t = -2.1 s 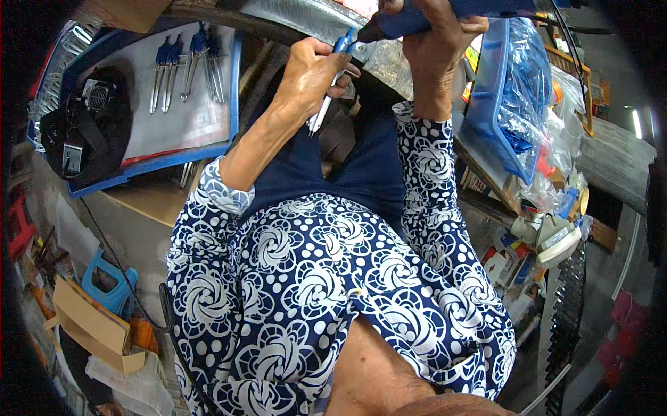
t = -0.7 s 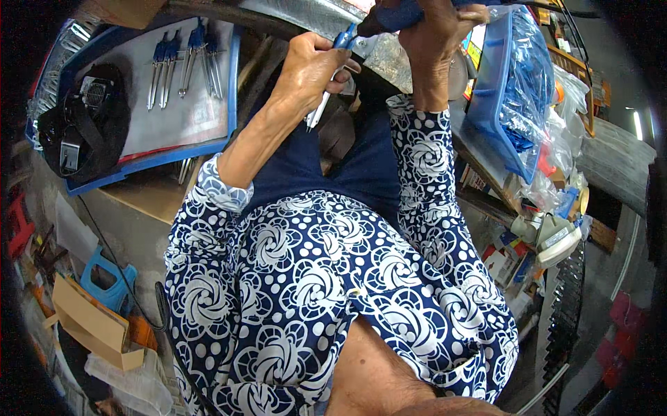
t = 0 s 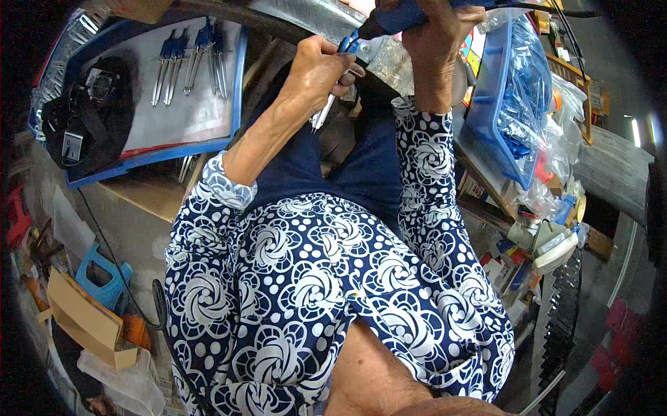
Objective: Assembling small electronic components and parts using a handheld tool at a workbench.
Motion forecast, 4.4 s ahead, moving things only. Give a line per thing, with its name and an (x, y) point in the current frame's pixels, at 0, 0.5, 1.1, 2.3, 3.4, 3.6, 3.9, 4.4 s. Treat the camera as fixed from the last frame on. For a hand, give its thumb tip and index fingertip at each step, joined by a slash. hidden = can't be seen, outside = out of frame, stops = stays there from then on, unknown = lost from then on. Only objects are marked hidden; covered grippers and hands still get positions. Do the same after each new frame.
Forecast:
blue electric screwdriver: (429, 9) (423, 9) (485, 25) (567, 29) (521, 26) (513, 21) (506, 12) (486, 4)
metal drawing compass with blue head: (333, 81) (333, 83) (260, 101) hidden hidden hidden hidden hidden
metal drawing compass with blue head: hidden hidden hidden outside outside (311, 19) (328, 67) (330, 75)
left hand: (358, 56)/(349, 57) (355, 55)/(348, 56) (268, 64)/(266, 66) outside outside outside (348, 46)/(341, 30) (350, 54)/(342, 36)
right hand: outside outside (443, 3)/outside (548, 5)/outside outside (478, 6)/outside outside outside

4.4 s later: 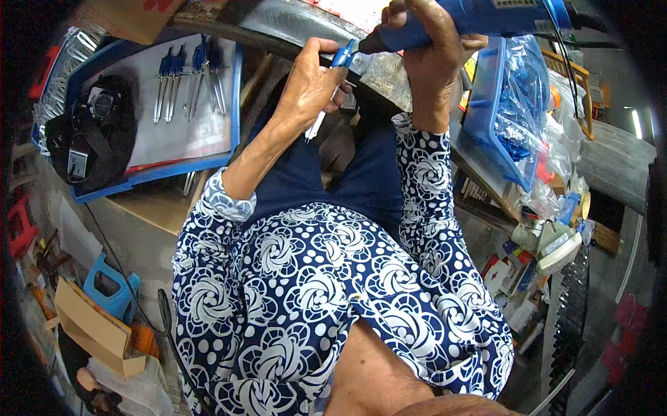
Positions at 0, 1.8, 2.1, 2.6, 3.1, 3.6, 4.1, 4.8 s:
blue electric screwdriver: (467, 18) (431, 17) (421, 20) (388, 24) (466, 39) (509, 21) (552, 23) (529, 14)
metal drawing compass with blue head: (329, 90) (329, 92) (327, 94) (327, 94) (214, 96) (174, 80) (180, 82) (180, 82)
left hand: (346, 70)/(339, 52) (349, 69)/(343, 53) (349, 71)/(343, 54) (347, 72)/(340, 55) (208, 73)/(211, 72) (175, 68)/(166, 64) outside outside
right hand: outside outside outside outside (452, 22)/outside (487, 4)/outside (528, 2)/outside outside

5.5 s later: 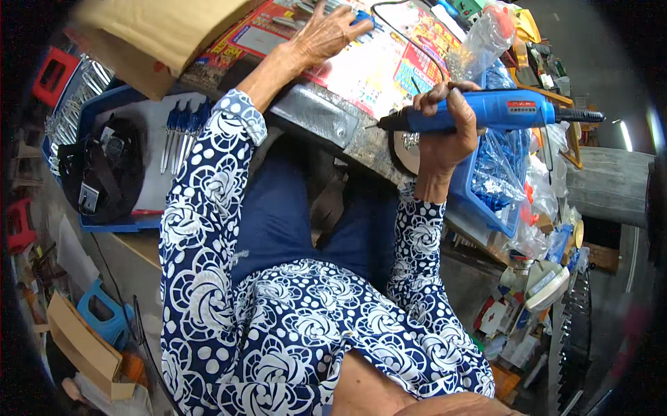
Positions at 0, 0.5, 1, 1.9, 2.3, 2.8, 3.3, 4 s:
blue electric screwdriver: (474, 111) (461, 122) (449, 127) (424, 124) (420, 127) (407, 131) (390, 135) (383, 134)
metal drawing compass with blue head: (339, 15) (310, 117) (301, 189) (323, 178) stops
left hand: (347, 35)/(366, 24) (333, 83)/(329, 67) (307, 148)/(310, 154) (341, 155)/(332, 145) stops
right hand: (458, 98)/(462, 81) (432, 110)/(448, 95) (426, 112)/(431, 96) (388, 107)/(394, 96) (387, 108)/(395, 97) (384, 107)/(390, 99) (368, 106)/(375, 104) (360, 105)/(370, 100)

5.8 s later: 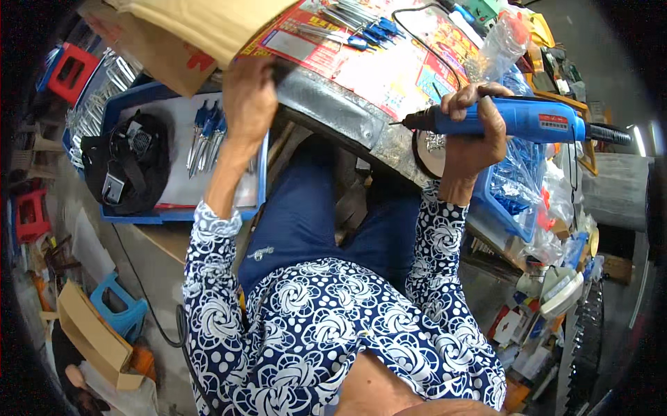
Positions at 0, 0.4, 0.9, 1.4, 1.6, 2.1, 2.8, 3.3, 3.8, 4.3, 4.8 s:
blue electric screwdriver: (502, 119) (498, 108) (497, 114) (479, 123) (464, 122) (439, 119) (419, 126) (396, 134) (403, 133) (410, 132) (409, 131)
metal drawing compass with blue head: (333, 36) (333, 36) (340, 35) (335, 134) (340, 162) (349, 169) stops
left hand: (262, 77)/(263, 66) (348, 38)/(356, 28) (354, 44)/(360, 27) (361, 126)/(354, 118) (358, 146)/(352, 138) (363, 147)/(357, 147) stops
right hand: (491, 109)/(494, 84) (482, 99)/(487, 77) (479, 101)/(485, 83) (460, 108)/(468, 93) (444, 106)/(448, 92) (405, 103)/(412, 92) (396, 102)/(400, 98) (375, 107)/(385, 104) unknown

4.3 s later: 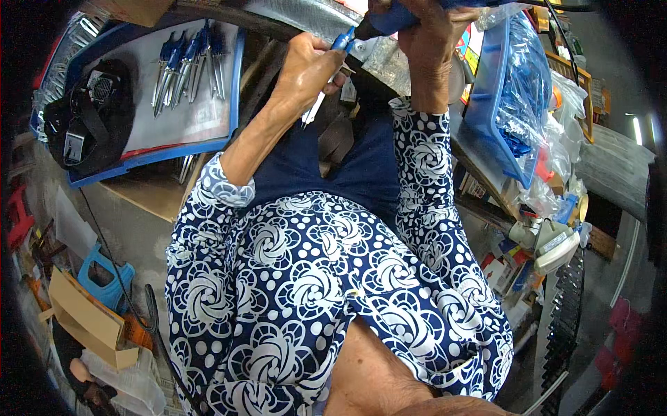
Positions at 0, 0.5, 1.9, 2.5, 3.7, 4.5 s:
blue electric screwdriver: (425, 9) (422, 8) (502, 9) (574, 18) (542, 16) (489, 15)
metal drawing compass with blue head: (326, 79) (326, 78) (174, 66) (188, 80) stops
metal drawing compass with blue head: hidden hidden hidden hidden outside (284, 75)
left hand: (345, 53)/(339, 54) (346, 52)/(339, 53) (179, 53)/(176, 61) outside unknown

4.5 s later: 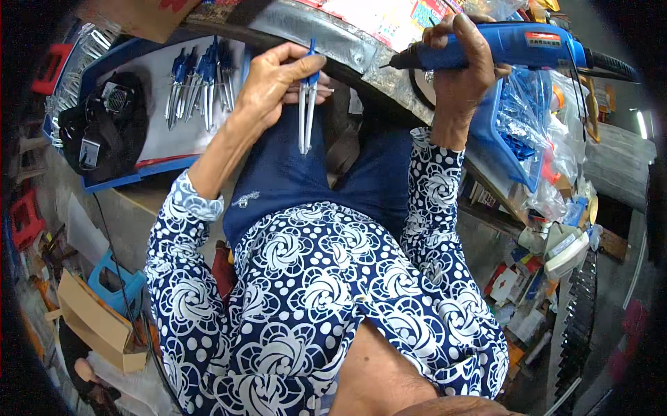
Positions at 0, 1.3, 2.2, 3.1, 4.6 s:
blue electric screwdriver: (492, 48) (480, 50) (445, 47) (423, 44) (497, 69)
metal drawing compass with blue head: (308, 97) (351, 100) (348, 102) (346, 102) (170, 96)
left hand: (325, 56)/(322, 60) (366, 77)/(358, 79) (371, 80)/(359, 81) (366, 78)/(356, 79) (174, 74)/(176, 78)
right hand: (470, 29)/(473, 17) (444, 18)/(450, 9) (420, 13)/(429, 9) (398, 6)/(406, 1) (517, 61)/(508, 26)

